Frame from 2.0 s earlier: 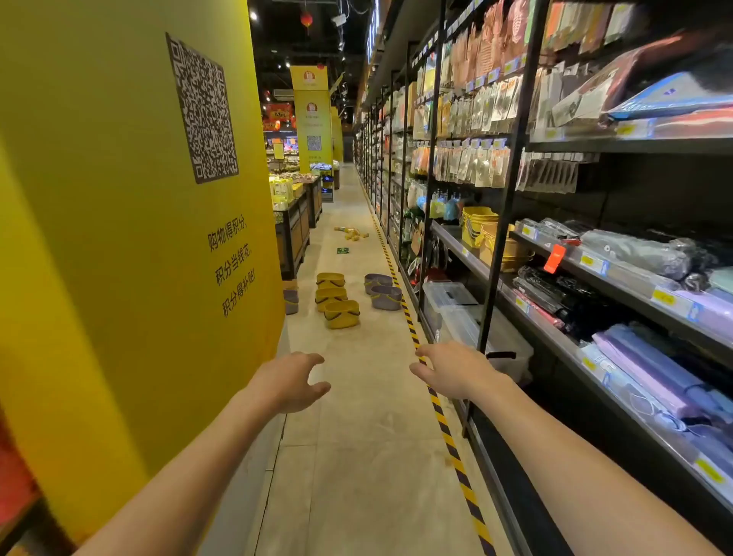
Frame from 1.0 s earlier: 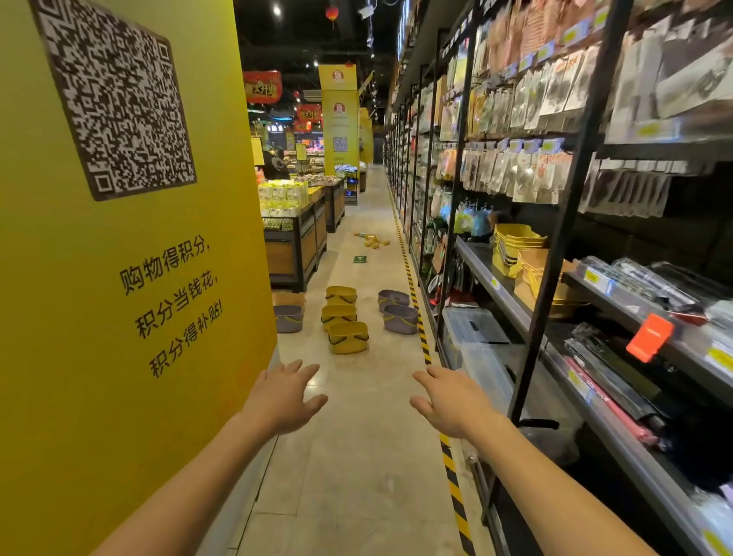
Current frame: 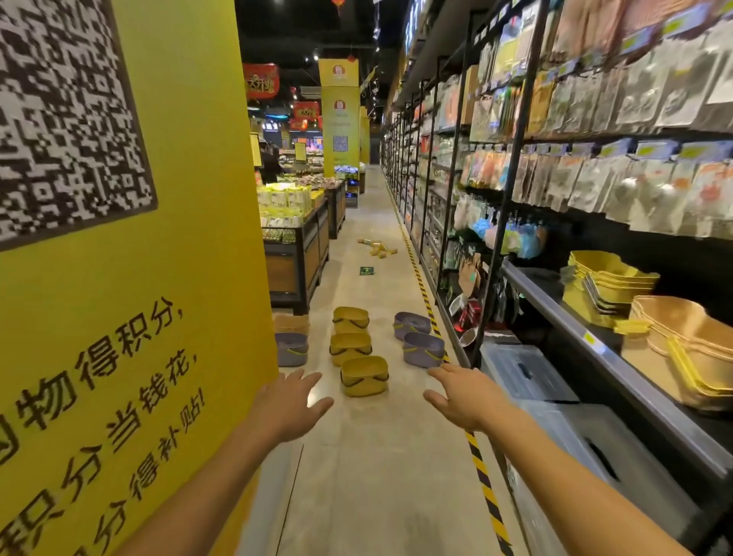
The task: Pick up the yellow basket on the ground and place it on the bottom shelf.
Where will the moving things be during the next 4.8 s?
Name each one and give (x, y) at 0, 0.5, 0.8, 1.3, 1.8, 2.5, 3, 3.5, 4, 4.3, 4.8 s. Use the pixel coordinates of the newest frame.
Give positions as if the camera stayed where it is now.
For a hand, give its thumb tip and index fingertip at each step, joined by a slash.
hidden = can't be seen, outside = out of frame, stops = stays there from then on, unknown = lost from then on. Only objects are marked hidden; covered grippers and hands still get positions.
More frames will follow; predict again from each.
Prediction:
yellow basket with gray handles: (364, 376) (364, 376) (364, 376) (364, 376) (364, 376) (364, 376) (364, 376) (364, 376) (366, 361) (371, 308) (392, 237)
left hand: (334, 395)/(319, 367) (363, 311)/(352, 299) (361, 292)/(352, 283) (344, 261)/(339, 254) (352, 256)/(345, 251) (355, 256)/(348, 257) (346, 284)/(343, 288) (342, 351)/(343, 354) (345, 342)/(348, 351) (348, 291)/(352, 292) (369, 222)/(373, 227)
right hand: (424, 389)/(428, 368) (427, 308)/(428, 300) (413, 290)/(414, 284) (383, 261)/(385, 256) (385, 255)/(386, 252) (387, 256)/(388, 255) (382, 289)/(384, 293) (382, 349)/(384, 354) (384, 342)/(382, 350) (393, 292)/(390, 297) (416, 222)/(414, 231)

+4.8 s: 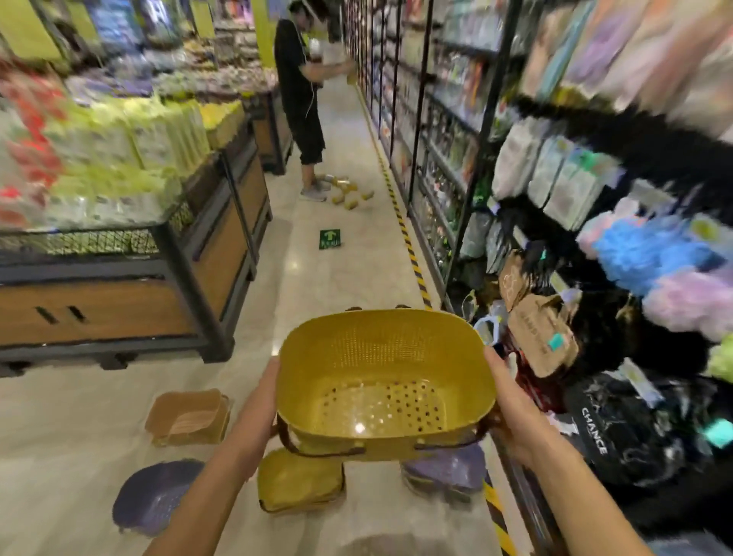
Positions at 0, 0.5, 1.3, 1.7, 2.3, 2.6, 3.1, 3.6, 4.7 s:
yellow basket with gray handles: (385, 382) (484, 317) outside hidden hidden hidden hidden hidden hidden
left hand: (282, 350)/(305, 355) (391, 240)/(405, 259) outside unknown
right hand: (484, 341)/(466, 347) (633, 315)/(585, 318) unknown

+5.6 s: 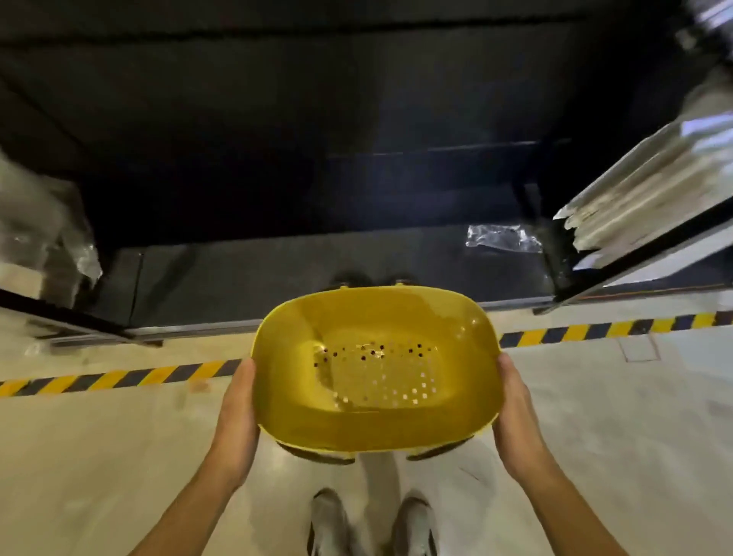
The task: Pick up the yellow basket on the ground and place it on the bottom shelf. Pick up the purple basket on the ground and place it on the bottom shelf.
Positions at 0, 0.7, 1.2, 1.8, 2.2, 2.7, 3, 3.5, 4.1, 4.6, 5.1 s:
yellow basket with gray handles: (377, 369) (365, 366) (355, 368) stops
left hand: (250, 355)/(275, 347) (298, 362)/(308, 355) (4, 375)/(52, 351) unknown
right hand: (503, 342)/(468, 339) (425, 347)/(420, 343) (286, 310)/(301, 262) unknown

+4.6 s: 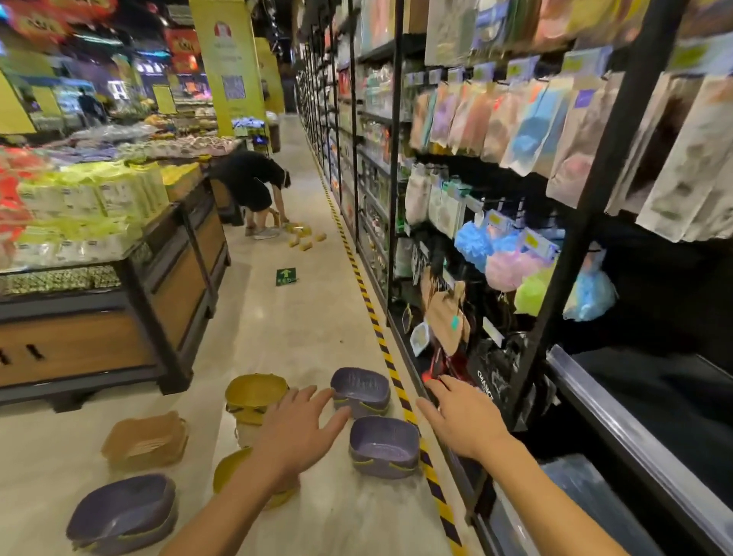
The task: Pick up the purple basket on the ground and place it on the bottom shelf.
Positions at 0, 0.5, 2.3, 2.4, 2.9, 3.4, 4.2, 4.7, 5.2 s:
purple basket with yellow handles: (385, 446) (385, 446) (377, 342) (378, 323) (390, 227) (415, 219) (553, 518) hidden hidden
left hand: (347, 405)/(333, 385) (363, 331)/(354, 330) (340, 318)/(347, 332) (338, 302)/(346, 314) (338, 204)/(352, 215) (378, 176)/(400, 194) (578, 316)/(626, 393) unknown
right hand: (416, 394)/(426, 379) (417, 327)/(426, 326) (415, 334)/(408, 339) (415, 311)/(411, 322) (443, 211)/(434, 222) (471, 207)/(469, 218) outside unknown

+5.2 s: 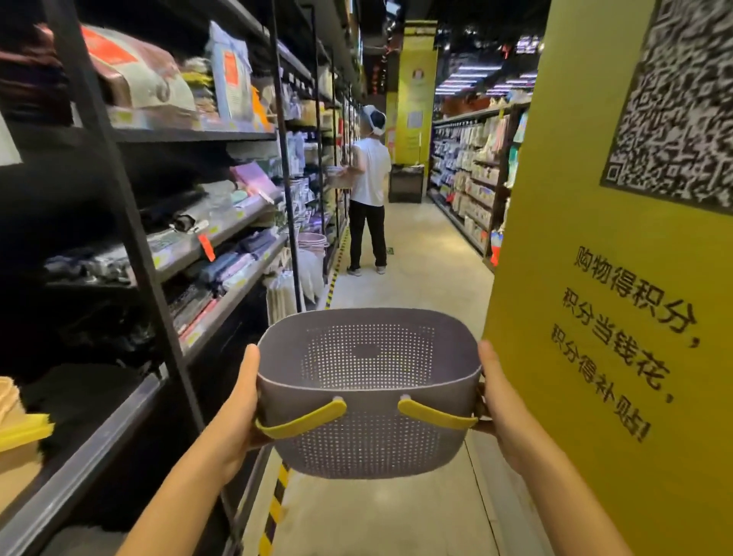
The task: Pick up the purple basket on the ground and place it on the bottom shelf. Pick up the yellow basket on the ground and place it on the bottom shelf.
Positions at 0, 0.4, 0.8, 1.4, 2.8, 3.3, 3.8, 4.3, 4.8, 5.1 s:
purple basket with yellow handles: (368, 391) (374, 327) (400, 279) (370, 252) hidden hidden (303, 379) (303, 379) hidden hidden
left hand: (254, 348)/(292, 361) (301, 282)/(317, 299) (348, 250)/(354, 262) (330, 238)/(339, 242) unknown
right hand: (485, 341)/(458, 349) (455, 291)/(441, 295) (459, 252)/(446, 255) (409, 231)/(400, 235) unknown

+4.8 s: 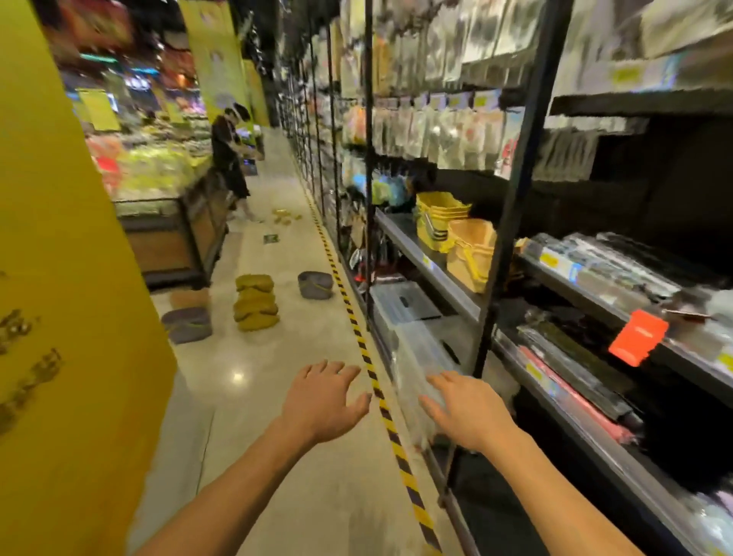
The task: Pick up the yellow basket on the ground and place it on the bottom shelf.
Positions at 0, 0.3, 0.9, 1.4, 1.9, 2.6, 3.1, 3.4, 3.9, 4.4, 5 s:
left hand: (370, 392)/(361, 364) (274, 349)/(265, 334) (209, 285)/(202, 280) (224, 244)/(217, 242) (236, 223)/(229, 222) (227, 204)/(223, 205) (229, 194)/(223, 194) (227, 196)/(222, 198) (220, 213)/(217, 219) (227, 275)/(226, 280) (232, 300)/(238, 304)
right hand: (418, 393)/(424, 375) (329, 337)/(340, 331) (257, 276)/(268, 269) (263, 238)/(271, 235) (269, 220)/(274, 219) (251, 202)/(257, 205) (254, 196)/(258, 196) (253, 198)/(257, 199) (251, 216)/(257, 218) (264, 273)/(267, 276) (268, 289)/(270, 296)

